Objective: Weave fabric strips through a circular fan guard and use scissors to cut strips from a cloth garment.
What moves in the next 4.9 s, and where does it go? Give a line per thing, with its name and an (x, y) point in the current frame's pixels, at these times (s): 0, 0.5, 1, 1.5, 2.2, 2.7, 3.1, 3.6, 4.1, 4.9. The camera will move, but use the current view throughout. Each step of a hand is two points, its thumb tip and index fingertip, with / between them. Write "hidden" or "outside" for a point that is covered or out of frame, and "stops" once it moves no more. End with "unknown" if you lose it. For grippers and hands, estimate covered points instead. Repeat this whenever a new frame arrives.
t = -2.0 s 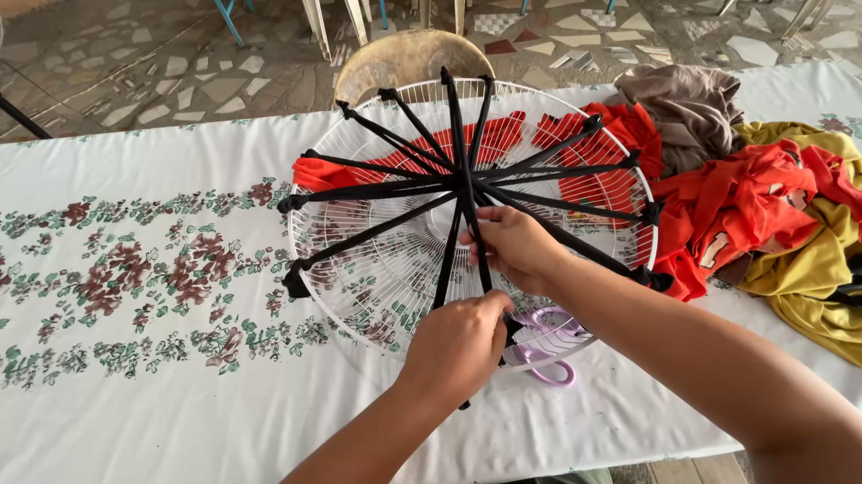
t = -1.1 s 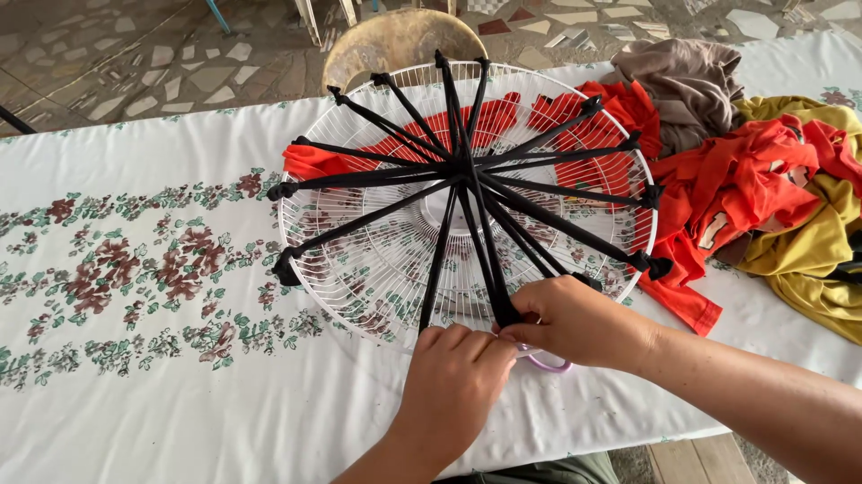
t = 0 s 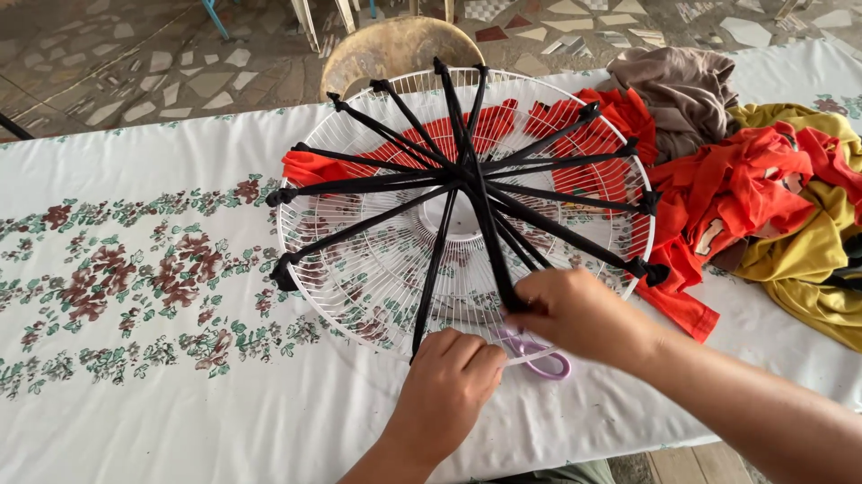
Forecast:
black fabric strip: (474, 188) (472, 197) (471, 196) (471, 196) (470, 193) (472, 198) (466, 199) (473, 199) (472, 204) (474, 207)
left hand: (502, 370)/(499, 365) (494, 365)/(492, 357) (495, 363)/(485, 360) (492, 367)/(489, 356) (479, 369)/(485, 354) (487, 363)/(492, 344) (473, 367)/(486, 344) (468, 358)/(484, 346) (466, 354)/(483, 340) (468, 355)/(486, 351)
right hand: (516, 326)/(520, 317) (514, 351)/(527, 354) (511, 350)/(512, 349) (522, 364)/(504, 337) (514, 379)/(499, 365) (523, 357)/(502, 342) (517, 359)/(516, 347) (507, 359)/(500, 352) (526, 395)/(528, 373) (512, 397)/(501, 363)

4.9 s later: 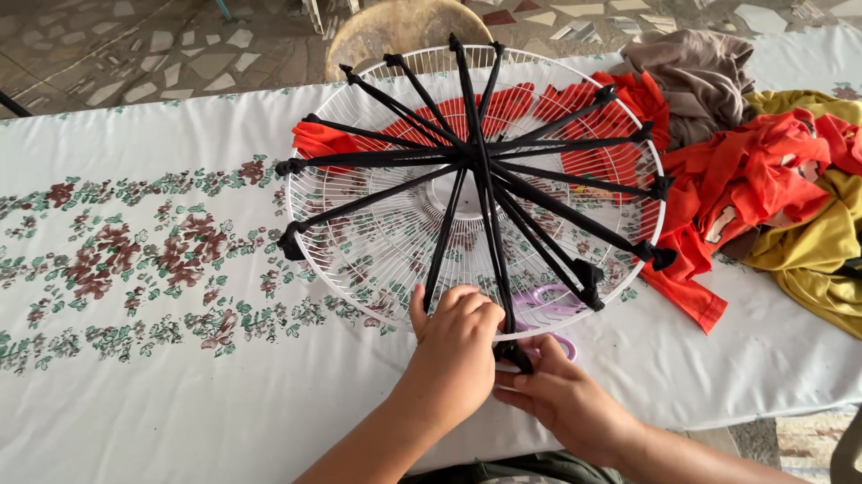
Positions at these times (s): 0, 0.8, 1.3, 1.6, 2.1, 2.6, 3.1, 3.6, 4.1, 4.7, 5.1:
black fabric strip: (486, 191) (483, 190) (473, 189) (477, 194) (475, 194) (480, 195) (476, 195) (468, 193) (457, 195) (460, 199) (468, 196)
left hand: (479, 339)/(497, 335) (503, 215)/(495, 197) (473, 205)/(473, 190) (469, 221)/(461, 191) (469, 263)/(484, 264) (480, 302)/(494, 283) (480, 252)/(482, 243) (450, 218)/(449, 179) (436, 217)/(440, 180) (473, 211)/(459, 181) (475, 222)/(472, 201)
right hand: (521, 382)/(510, 349) (511, 383)/(521, 393) (496, 392)/(512, 402) (499, 388)/(514, 400) (517, 383)/(510, 396) (502, 379)/(512, 386) (491, 377)/(489, 395) (514, 351)/(490, 352) (506, 362)/(491, 374) (525, 372)/(515, 384) (528, 368)/(517, 381)

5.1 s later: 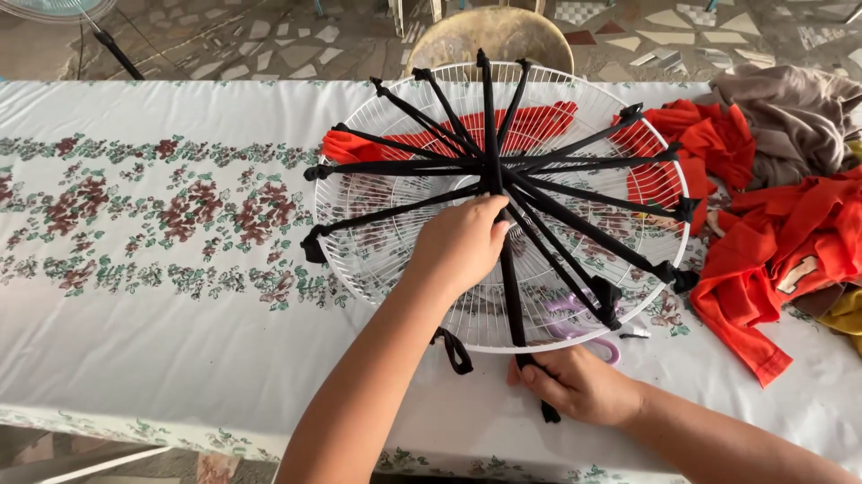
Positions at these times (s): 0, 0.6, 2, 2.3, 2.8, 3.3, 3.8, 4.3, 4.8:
black fabric strip: (497, 199) (497, 202) (486, 201) (491, 198) (496, 204) (495, 204) (495, 202) (490, 207) (479, 200)
left hand: (500, 225)/(501, 204) (513, 260)/(497, 249) (491, 306)/(501, 308) (497, 211)/(526, 223) (521, 141)/(523, 108) (478, 166)/(479, 179) (477, 175)/(515, 181) (501, 300)/(517, 302) (475, 317)/(472, 320)
right hand: (532, 376)/(519, 387) (535, 376)/(524, 387) (520, 377)/(515, 379) (519, 381)/(538, 381) (512, 383)/(529, 380) (513, 381)/(530, 378) (508, 383)/(524, 378) (498, 398)/(518, 391) (509, 343)/(516, 339)

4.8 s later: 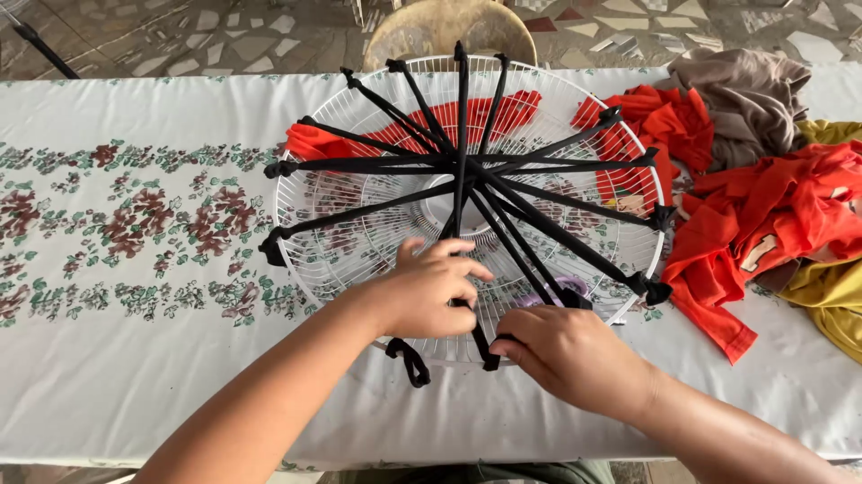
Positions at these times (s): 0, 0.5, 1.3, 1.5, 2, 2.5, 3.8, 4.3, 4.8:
white wire fan guard with black spokes: (469, 206) (472, 206) (473, 204) (463, 208) (461, 207) (461, 208) (461, 208) (458, 210) (415, 204)
black fabric strip: (459, 200) (470, 200) (469, 199) (463, 201) (463, 201) (464, 201) (463, 204) (461, 205) (405, 182)
small red cloth piece: (414, 130) (414, 130) (414, 130) (414, 130) (414, 130) (414, 130) (414, 130) (414, 130) (446, 115)
left hand: (460, 321)/(457, 324) (494, 331)/(511, 335) (501, 329)/(461, 344) (497, 347)/(482, 349) (495, 354)/(490, 336) (498, 345)/(498, 345) (484, 295)/(486, 302) (464, 335)/(494, 253) (539, 325)/(499, 276)
right hand: (498, 348)/(505, 343) (502, 326)/(513, 322) (512, 351)/(513, 352) (519, 356)/(509, 354) (524, 361)/(506, 343) (518, 347)/(508, 322) (501, 447)/(503, 441) (579, 277)/(594, 280) (613, 281)/(594, 259)

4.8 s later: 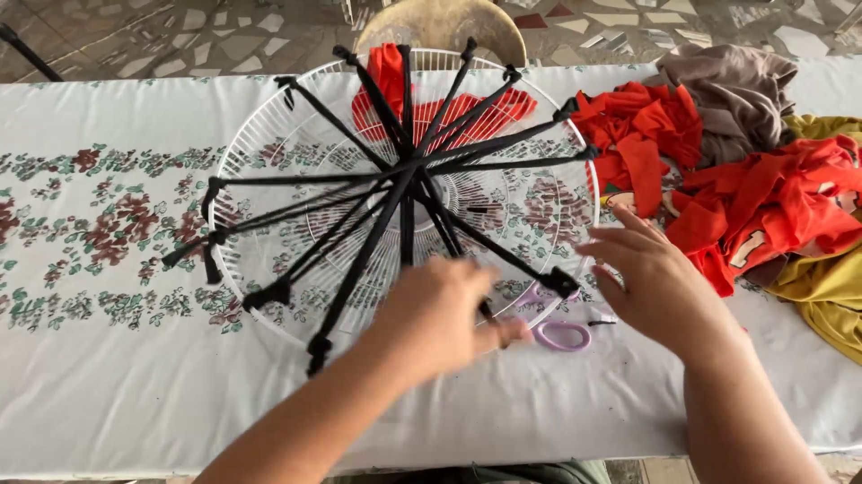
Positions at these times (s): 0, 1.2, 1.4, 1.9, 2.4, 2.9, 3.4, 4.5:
white wire fan guard with black spokes: (404, 202) (473, 162) (466, 161) (462, 170) stops
black fabric strip: (393, 179) (461, 155) (458, 158) (457, 167) (454, 164) (459, 168) (462, 171) (467, 168)
small red cloth piece: (431, 110) (587, 147) stops
left hand: (529, 321)/(489, 272) (433, 306)/(445, 303) (444, 313)/(459, 304) (458, 320)/(460, 317) (467, 326)/(462, 322) (458, 322)/(453, 318) (458, 326)/(452, 314) (471, 323)/(468, 328)
right hand: (603, 276)/(584, 254) (534, 260)/(517, 248) (472, 302)/(462, 280) (493, 302)/(477, 294) (492, 318)/(460, 292) (493, 317)/(469, 303) (479, 310)/(474, 293) (493, 284)/(476, 295)

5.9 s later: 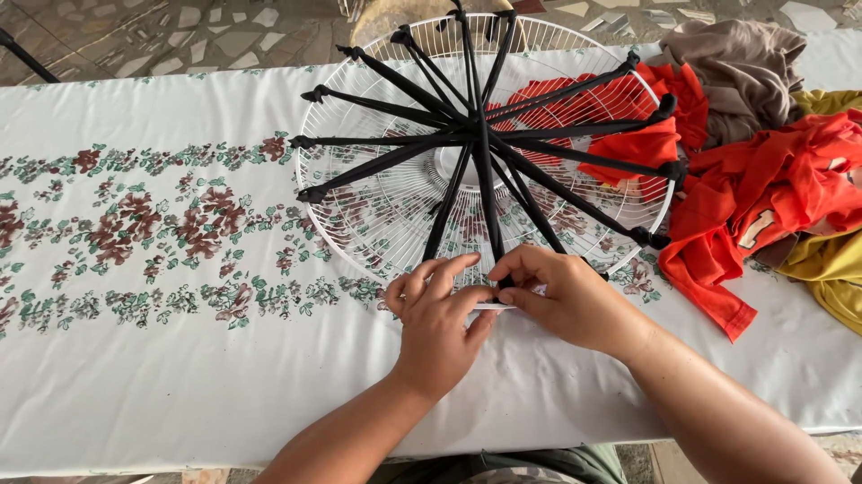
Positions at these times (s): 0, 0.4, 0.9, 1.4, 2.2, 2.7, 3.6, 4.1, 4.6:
left hand: (493, 305)/(490, 296) (498, 303)/(500, 292) (475, 305)/(502, 294) (455, 242)/(482, 210) (543, 299)/(532, 292) (527, 295)/(507, 291) (513, 302)/(508, 292) (501, 302)/(516, 298) (505, 274)/(511, 281)
right hand: (503, 297)/(500, 279) (532, 313)/(542, 308) (518, 308)/(532, 316) (533, 357)/(555, 359) (525, 275)/(536, 255) (534, 302)/(532, 293) (525, 288)/(533, 280) (540, 301)/(529, 297) (544, 347)/(537, 341)

